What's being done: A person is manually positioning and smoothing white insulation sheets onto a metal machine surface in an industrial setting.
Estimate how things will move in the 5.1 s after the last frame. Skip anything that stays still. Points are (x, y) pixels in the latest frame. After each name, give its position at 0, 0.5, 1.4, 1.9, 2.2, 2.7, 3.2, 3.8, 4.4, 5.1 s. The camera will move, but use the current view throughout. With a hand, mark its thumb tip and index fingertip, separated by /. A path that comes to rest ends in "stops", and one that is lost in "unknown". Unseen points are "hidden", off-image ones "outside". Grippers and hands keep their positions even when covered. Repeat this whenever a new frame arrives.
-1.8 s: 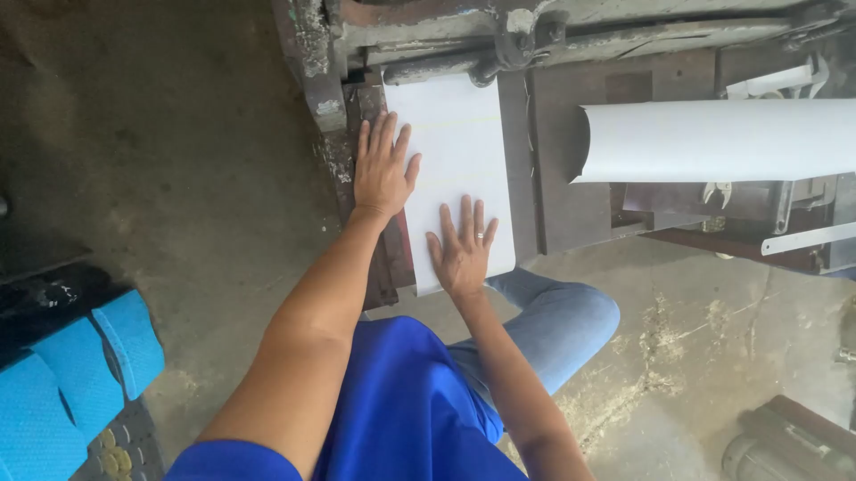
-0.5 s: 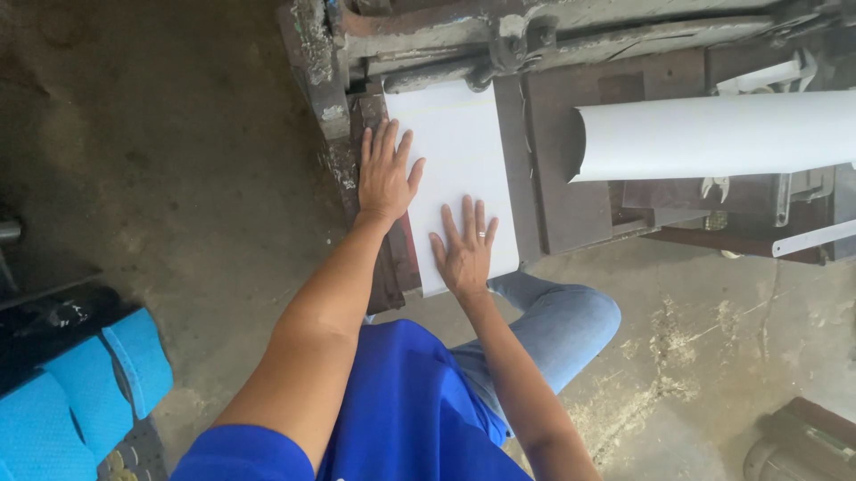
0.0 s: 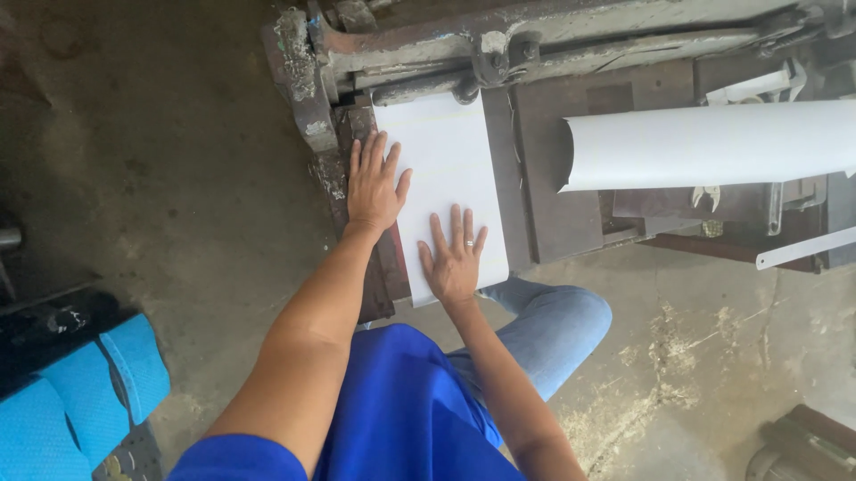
right hand: (419, 243)/(431, 213) (420, 244)/(432, 216) (416, 248)/(425, 218) (415, 248)/(426, 218) (417, 249)/(427, 221) (424, 258)/(436, 231) (418, 242)/(429, 212) (419, 241)/(430, 212) (424, 256)/(434, 228) (418, 238)/(430, 209)

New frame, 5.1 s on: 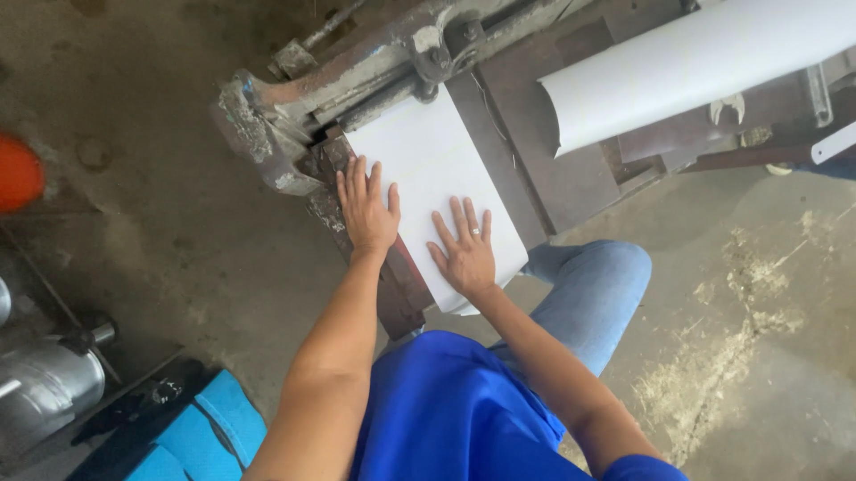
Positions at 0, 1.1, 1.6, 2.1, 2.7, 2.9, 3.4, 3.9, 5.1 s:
flat white insulation sheet: (436, 196) (437, 198) (441, 204) (440, 204) (439, 206) stops

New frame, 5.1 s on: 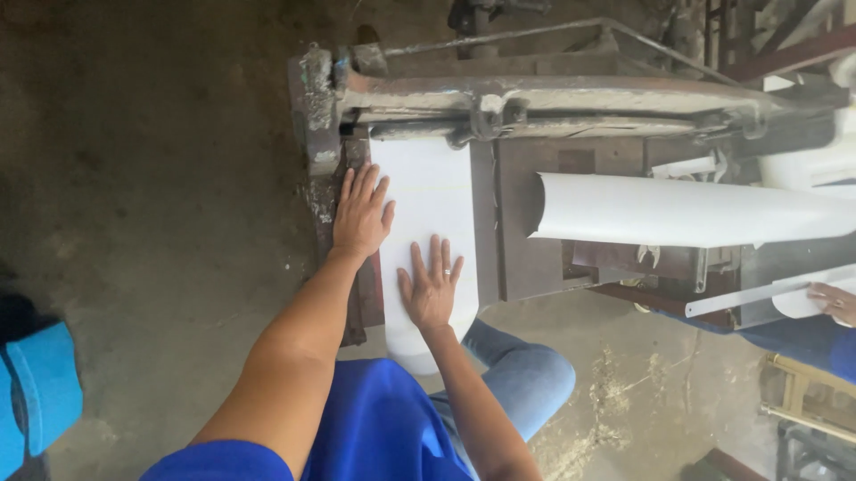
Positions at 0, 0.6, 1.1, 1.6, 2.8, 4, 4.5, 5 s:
right hand: (399, 269)/(412, 242) (400, 270)/(413, 245) (401, 287)/(415, 260) (398, 273)/(413, 246) (402, 279)/(417, 253) (404, 277)/(419, 252) (401, 269)/(415, 243) (399, 263)/(413, 237)

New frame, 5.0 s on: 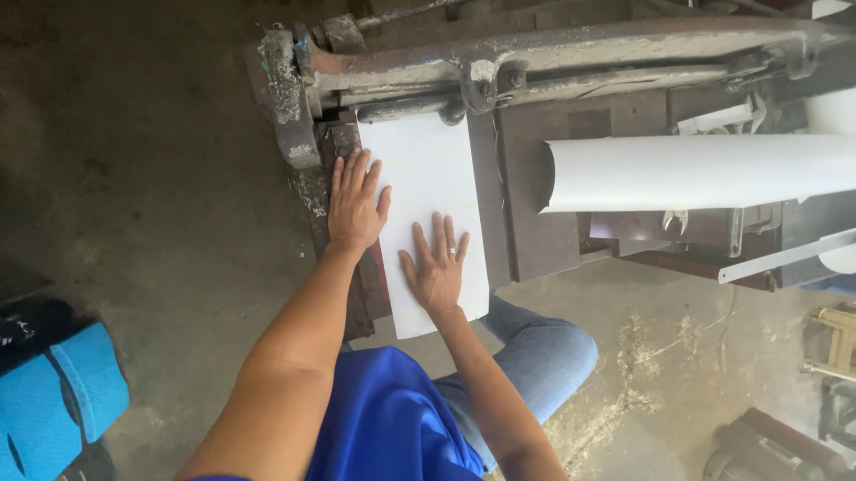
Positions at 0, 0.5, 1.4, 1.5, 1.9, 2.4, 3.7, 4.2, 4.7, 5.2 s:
flat white insulation sheet: (425, 223) (426, 224) (424, 214) (424, 214) (420, 214) (422, 213) (422, 205) (424, 204) (422, 194) (425, 193)
right hand: (400, 252)/(413, 223) (405, 255)/(416, 228) (403, 253)/(418, 225) (404, 253)/(418, 225) (402, 254)/(418, 225) (406, 261)/(420, 232) (407, 257)/(420, 229) (413, 265)/(424, 239) (409, 256)/(420, 229) (405, 249)/(418, 223)

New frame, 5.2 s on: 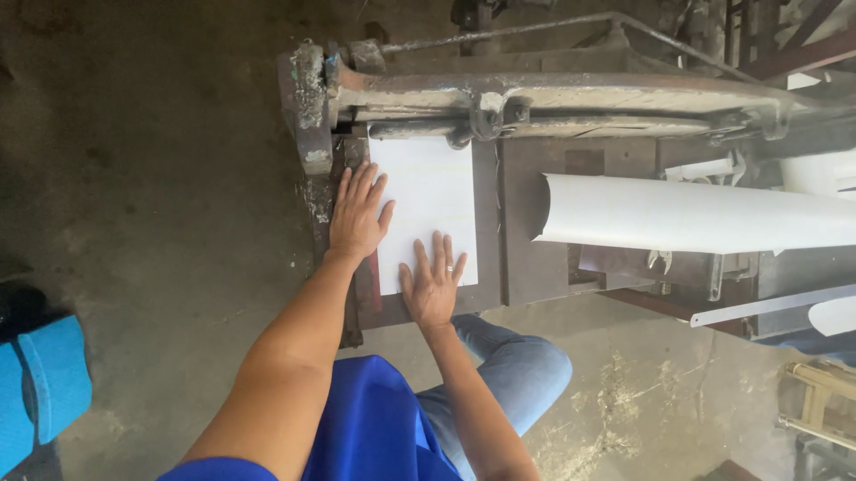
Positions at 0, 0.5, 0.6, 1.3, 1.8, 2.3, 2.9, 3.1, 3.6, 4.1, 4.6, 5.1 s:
flat white insulation sheet: (425, 212) (421, 215) (421, 214) (429, 210) (427, 208) (428, 207) (430, 204) (425, 201) (421, 203) (426, 204) (424, 192) (423, 192)

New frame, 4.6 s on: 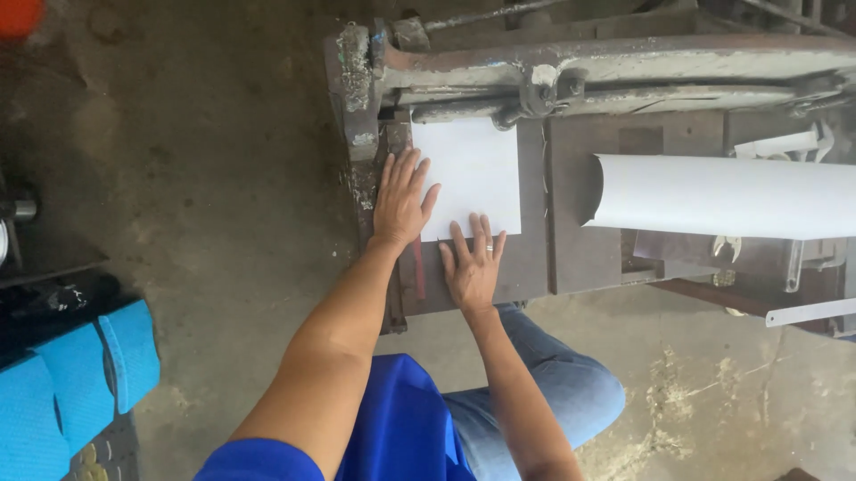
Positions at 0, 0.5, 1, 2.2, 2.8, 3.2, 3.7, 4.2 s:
flat white insulation sheet: (467, 178) (465, 178) (466, 178) (466, 168) (464, 168) (465, 169) (464, 158) (463, 157)
right hand: (441, 244)/(451, 223) (438, 239)/(450, 221) (438, 240)/(450, 222) (435, 218)/(447, 199) (435, 217)/(447, 200) (436, 231)/(445, 209) (435, 207)/(445, 188) (436, 206)/(444, 188)

